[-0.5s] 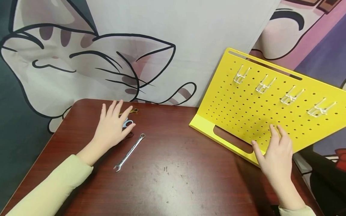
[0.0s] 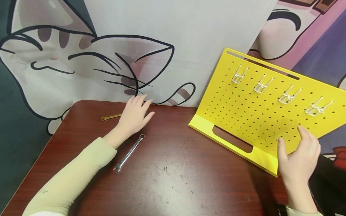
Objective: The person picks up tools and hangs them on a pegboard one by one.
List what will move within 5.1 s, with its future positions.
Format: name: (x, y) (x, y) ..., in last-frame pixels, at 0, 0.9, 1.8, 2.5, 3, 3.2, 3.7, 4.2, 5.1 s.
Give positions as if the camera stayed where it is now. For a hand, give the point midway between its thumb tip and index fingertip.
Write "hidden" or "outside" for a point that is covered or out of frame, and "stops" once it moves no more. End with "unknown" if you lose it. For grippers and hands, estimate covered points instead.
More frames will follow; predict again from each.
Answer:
yellow pegboard: (257, 107) (257, 107) (258, 108) (257, 108) (249, 105) (243, 104) (230, 100) (219, 97) (209, 93)
left hand: (152, 106) (186, 103) (202, 101) (203, 102) (195, 102) (190, 102) (178, 102) (168, 102) (157, 103)
right hand: (293, 132) (326, 144) (304, 143) (304, 141) (295, 135) (290, 132) (275, 125) (265, 120) (254, 113)

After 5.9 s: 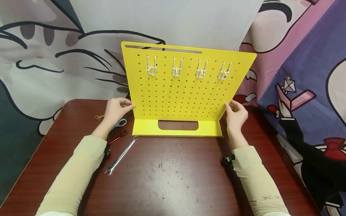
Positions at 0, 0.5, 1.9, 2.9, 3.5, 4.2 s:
left hand: (132, 105) (132, 105) (132, 105) (132, 105) (124, 107) (113, 111)
right hand: (229, 101) (228, 101) (251, 55) (237, 54) stops

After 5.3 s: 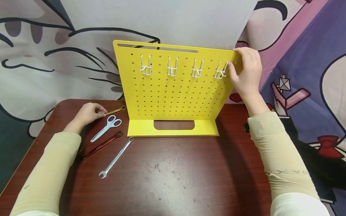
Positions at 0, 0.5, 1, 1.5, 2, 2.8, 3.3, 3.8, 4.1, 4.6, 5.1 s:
small gold wrench: (110, 112) (110, 113) (106, 113) (100, 110) (98, 108) (108, 95) (125, 90) (137, 92) (140, 91) (145, 89) (145, 87)
left hand: (104, 114) (104, 114) (99, 115) (93, 114) (91, 112) (105, 102) (124, 97) (135, 97) (138, 96) (143, 92) (145, 91)

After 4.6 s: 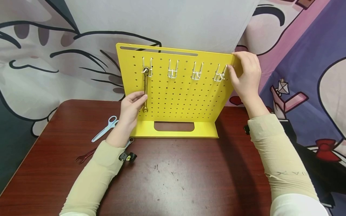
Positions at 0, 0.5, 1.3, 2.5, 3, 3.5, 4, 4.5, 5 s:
left hand: (144, 94) (146, 92) (135, 100) (106, 126) (104, 131) (104, 130) (104, 130) (103, 130) (107, 127)

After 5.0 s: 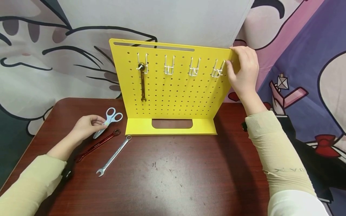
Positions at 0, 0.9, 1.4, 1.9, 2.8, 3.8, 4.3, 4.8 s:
light blue scissors: (108, 121) (129, 110) (144, 103) (156, 90) (159, 81) (162, 80) (166, 79) (166, 79)
left hand: (104, 125) (126, 114) (141, 107) (152, 96) (157, 87) (162, 85) (163, 87) (156, 94)

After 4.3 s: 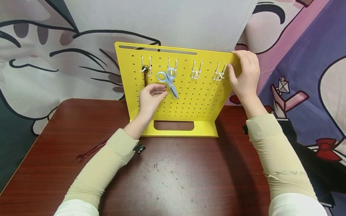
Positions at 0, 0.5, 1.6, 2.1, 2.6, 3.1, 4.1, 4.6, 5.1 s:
left hand: (165, 89) (159, 96) (124, 120) (112, 129) (109, 138) (108, 139) (108, 140) (108, 142) (108, 137)

